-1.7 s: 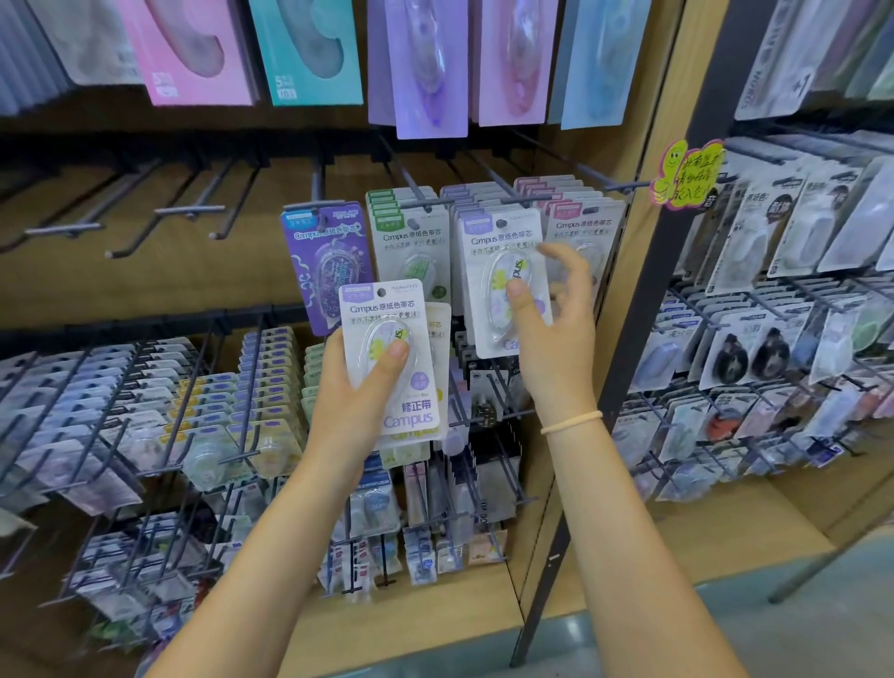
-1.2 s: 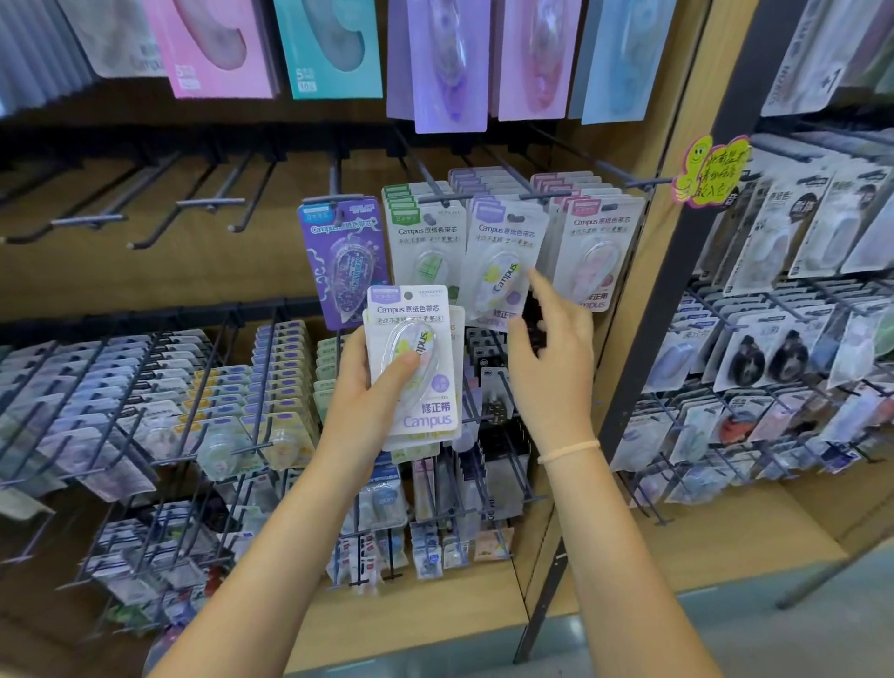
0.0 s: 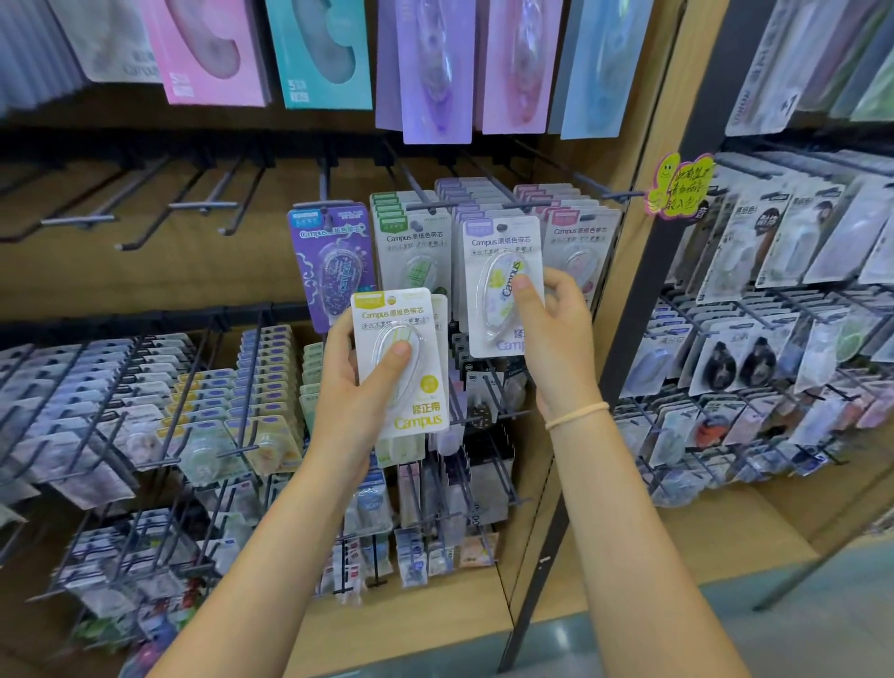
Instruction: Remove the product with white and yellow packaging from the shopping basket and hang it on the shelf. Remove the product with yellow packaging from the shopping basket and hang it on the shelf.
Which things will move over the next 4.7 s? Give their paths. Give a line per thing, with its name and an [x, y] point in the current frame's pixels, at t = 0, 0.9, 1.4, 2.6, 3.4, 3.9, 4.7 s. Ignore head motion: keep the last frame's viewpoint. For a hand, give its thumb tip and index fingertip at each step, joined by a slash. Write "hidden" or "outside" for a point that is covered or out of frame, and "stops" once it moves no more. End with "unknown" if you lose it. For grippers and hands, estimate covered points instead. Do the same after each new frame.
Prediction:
purple-tab white correction tape pack: [503, 285] [485, 275] [485, 275] [485, 275] [485, 275] hidden hidden
yellow-tab white correction tape pack: [400, 362] [307, 334] [237, 302] [229, 298] [236, 268] hidden hidden
yellow-tab white correction tape pack: [439, 361] [240, 375] [140, 384] hidden hidden hidden hidden
left hand: [401, 342]/[378, 305] [238, 370]/[211, 333] [128, 386]/[98, 347] [218, 306]/[192, 273] [182, 410]/[165, 377] outside outside
right hand: [518, 275]/[518, 276] [314, 331]/[318, 327] [246, 291]/[258, 291] [238, 308]/[246, 264] [253, 390]/[256, 360] outside outside

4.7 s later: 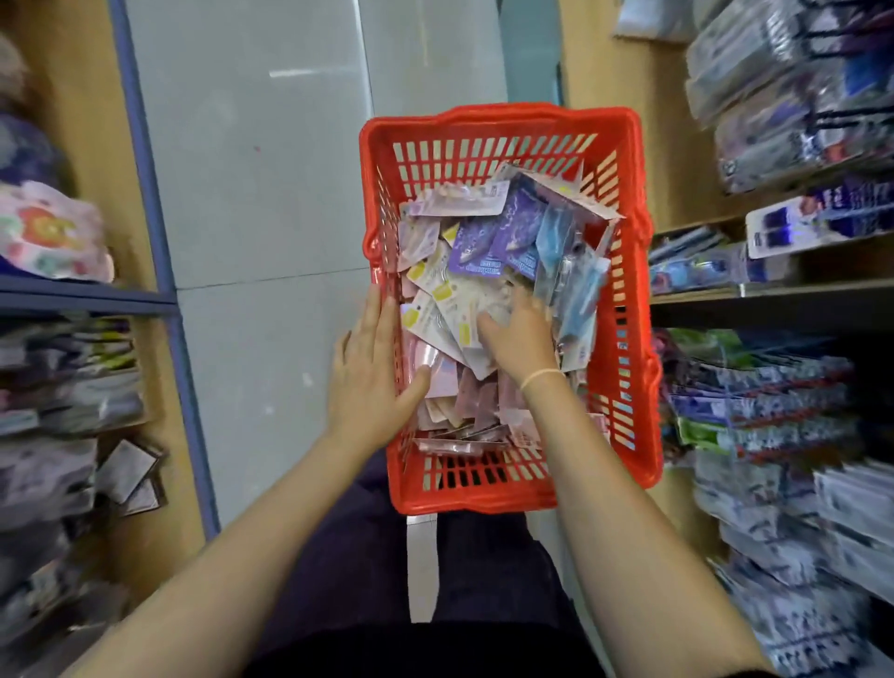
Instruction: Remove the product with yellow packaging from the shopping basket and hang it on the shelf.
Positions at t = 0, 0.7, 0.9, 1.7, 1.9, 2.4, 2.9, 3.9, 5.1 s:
yellow-tab white correction tape pack: [472, 319] [461, 314] [458, 313] [440, 318] [442, 316] [444, 329] [436, 336] [445, 342] [538, 360]
yellow-tab white correction tape pack: hidden hidden hidden hidden hidden [469, 301] hidden hidden [519, 300]
left hand: [423, 364]/[386, 299] [418, 365]/[384, 299] [414, 364]/[384, 297] [406, 361]/[384, 297] [407, 361]/[384, 296] [413, 358]/[386, 297] [411, 361]/[385, 297] [410, 356]/[384, 295] [493, 345]/[449, 300]
right hand: [475, 319]/[500, 298] [447, 335]/[490, 298] [449, 313]/[477, 285] [436, 311]/[467, 299] [440, 303]/[497, 282] [441, 331]/[465, 307] [422, 320]/[441, 295] [422, 327]/[445, 295] [517, 346]/[528, 317]

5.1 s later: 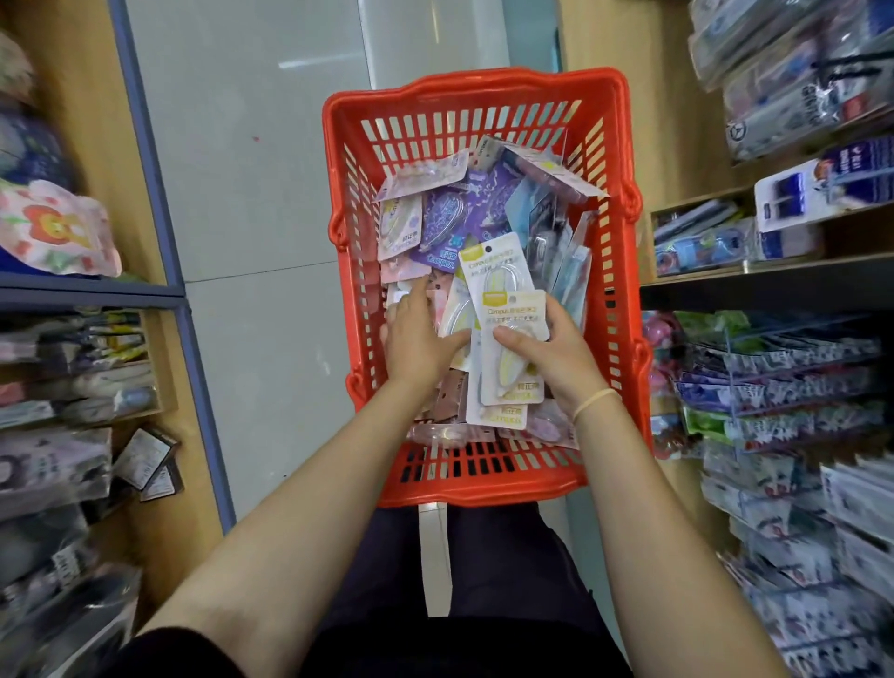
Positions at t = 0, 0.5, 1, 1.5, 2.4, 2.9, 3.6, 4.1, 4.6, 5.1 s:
yellow-tab white correction tape pack: [511, 347] [535, 354] [533, 356] [496, 443] hidden hidden hidden hidden hidden hidden
yellow-tab white correction tape pack: [497, 284] [506, 285] [493, 254] [467, 161] outside hidden hidden hidden hidden hidden
yellow-tab white correction tape pack: [483, 377] [495, 385] [482, 392] [428, 412] outside hidden hidden hidden hidden hidden
yellow-tab white correction tape pack: [460, 316] [463, 321] [435, 309] hidden hidden hidden hidden hidden hidden hidden
left hand: [475, 331]/[431, 285] [455, 319]/[443, 324] [410, 298]/[423, 270] [477, 206]/[482, 146] outside unknown
right hand: [495, 332]/[508, 302] [519, 336]/[526, 311] [519, 320]/[521, 280] [505, 310]/[534, 212] outside unknown

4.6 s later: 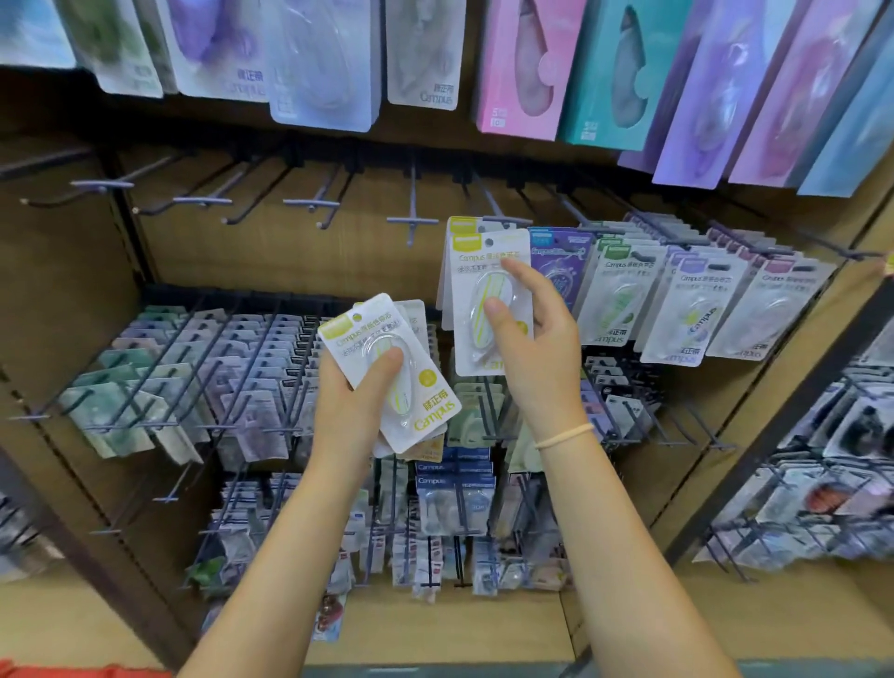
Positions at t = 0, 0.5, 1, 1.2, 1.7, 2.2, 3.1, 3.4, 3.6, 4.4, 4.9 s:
yellow-tab white correction tape pack: [492, 302] [486, 303] [484, 310] [493, 313] [493, 314] [494, 304] [497, 275] [497, 275] [497, 275] hidden hidden
yellow-tab white correction tape pack: [391, 372] [382, 380] [392, 380] [394, 379] [398, 381] [405, 376] [415, 377] [446, 357] [479, 331] [479, 288] [485, 274]
yellow-tab white correction tape pack: hidden hidden hidden hidden hidden hidden hidden hidden hidden [429, 309] [466, 310]
left hand: [388, 353]/[370, 329] [384, 355]/[366, 333] [398, 354]/[377, 328] [401, 351]/[381, 326] [402, 354]/[382, 328] [407, 348]/[390, 327] [421, 351]/[399, 329] [444, 311]/[426, 302] [446, 335]/[418, 308] [413, 343]/[394, 317] [443, 347]/[414, 315]
right hand: [492, 300]/[501, 262] [496, 285]/[503, 255] [492, 298]/[500, 262] [500, 296]/[508, 264] [499, 291]/[508, 263] [498, 287]/[504, 258] [503, 311]/[508, 279] [446, 345]/[455, 332] [483, 321]/[497, 314] [484, 300]/[497, 263] [446, 362]/[469, 322]

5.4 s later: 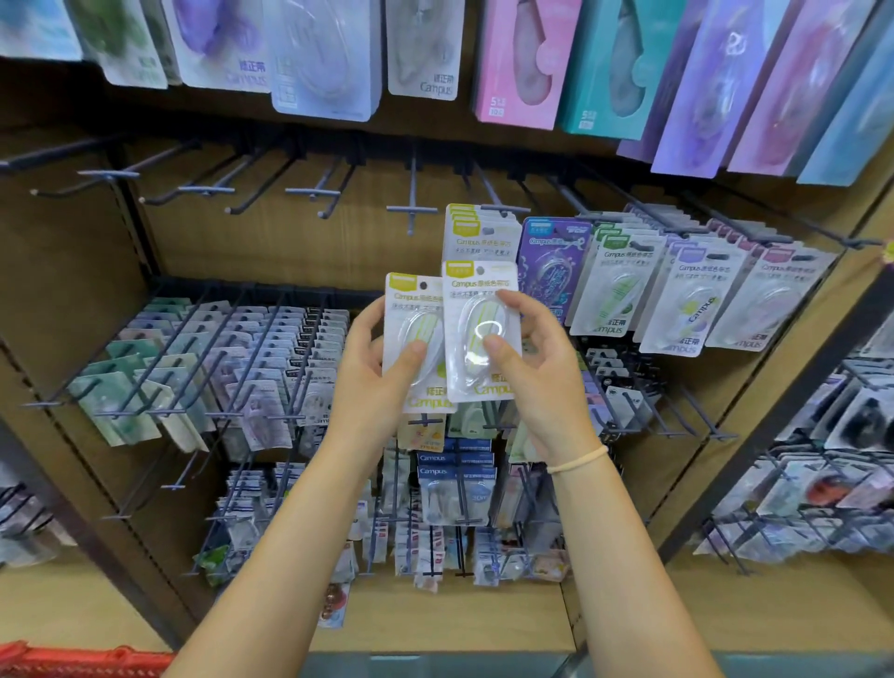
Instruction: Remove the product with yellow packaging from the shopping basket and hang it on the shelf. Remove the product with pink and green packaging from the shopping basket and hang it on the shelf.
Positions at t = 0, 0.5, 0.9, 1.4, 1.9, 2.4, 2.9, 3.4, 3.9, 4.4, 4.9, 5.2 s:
yellow-tab white correction tape pack: [482, 330] [491, 291] [480, 275] [487, 221] hidden hidden hidden hidden hidden hidden hidden hidden
yellow-tab white correction tape pack: [416, 343] [410, 337] [403, 336] [478, 300] [486, 290] [479, 265] [465, 277] hidden hidden hidden hidden hidden
left hand: [419, 344]/[397, 299] [409, 337]/[391, 301] [400, 338]/[387, 315] [474, 306]/[464, 282] [482, 290]/[464, 259] [464, 289]/[451, 235] [225, 545]/[213, 526] outside outside outside outside outside
right hand: [489, 334]/[499, 293] [496, 298]/[509, 255] [483, 286]/[495, 246] [491, 300]/[501, 254] [500, 286]/[503, 252] [482, 291]/[498, 235] [290, 506]/[291, 491] outside outside outside outside outside

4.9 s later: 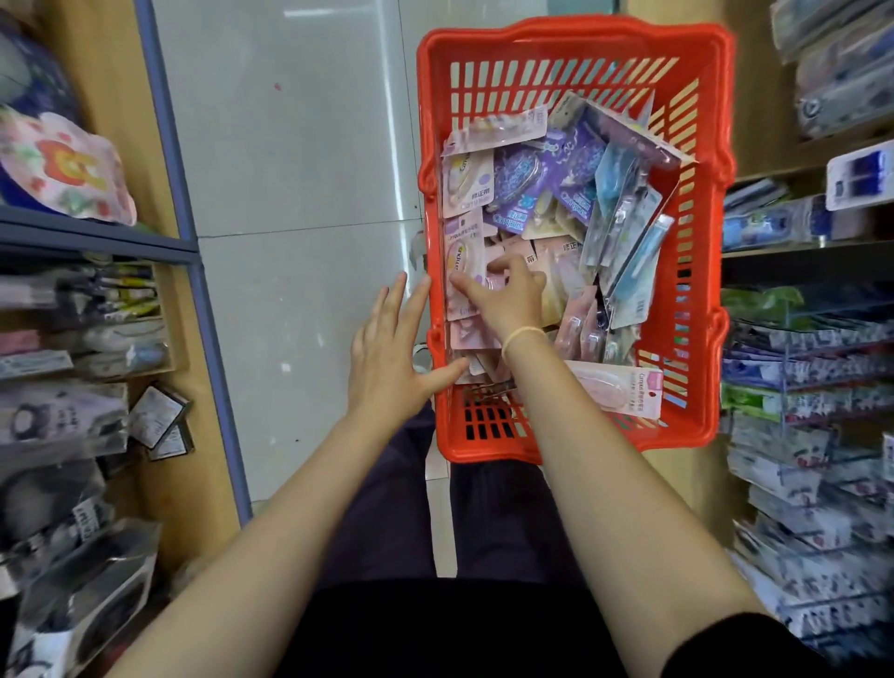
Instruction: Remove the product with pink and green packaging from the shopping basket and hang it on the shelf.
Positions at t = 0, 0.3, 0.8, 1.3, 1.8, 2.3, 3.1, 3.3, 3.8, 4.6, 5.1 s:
purple-tab white correction tape pack: [465, 263] [497, 266] [566, 341] [557, 348] [608, 335] [516, 313] [497, 320] [494, 323] [494, 337] hidden hidden
pink-tab white correction tape pack: [612, 389] [612, 389] [612, 389] [623, 393] [642, 398] [546, 341] [530, 344] [528, 348] [526, 361] [527, 298] [657, 205]
pink and green correction tape packs: hidden hidden hidden hidden hidden [612, 353] [589, 362] [581, 363] [573, 362] [595, 341] [864, 295]
pink correction tape pack: [472, 319] [497, 325] [539, 407] [520, 405] hidden hidden hidden hidden hidden hidden hidden
left hand: [465, 357]/[419, 277] [468, 353]/[426, 283] [588, 353]/[567, 326] [584, 363]/[556, 331] [667, 376]/[636, 317] [584, 342]/[524, 307] [557, 347]/[520, 312] [555, 351]/[517, 317] [551, 360]/[506, 330] [584, 323]/[534, 279] [744, 217]/[720, 154]
right hand: [451, 275]/[481, 271] [497, 284]/[511, 261] [616, 364]/[616, 334] [644, 382]/[653, 386] [675, 318]/[678, 327] [586, 370]/[629, 349] [589, 372]/[607, 355] [578, 373]/[614, 352] [566, 359]/[609, 338] [607, 351]/[575, 351] outside/[840, 213]

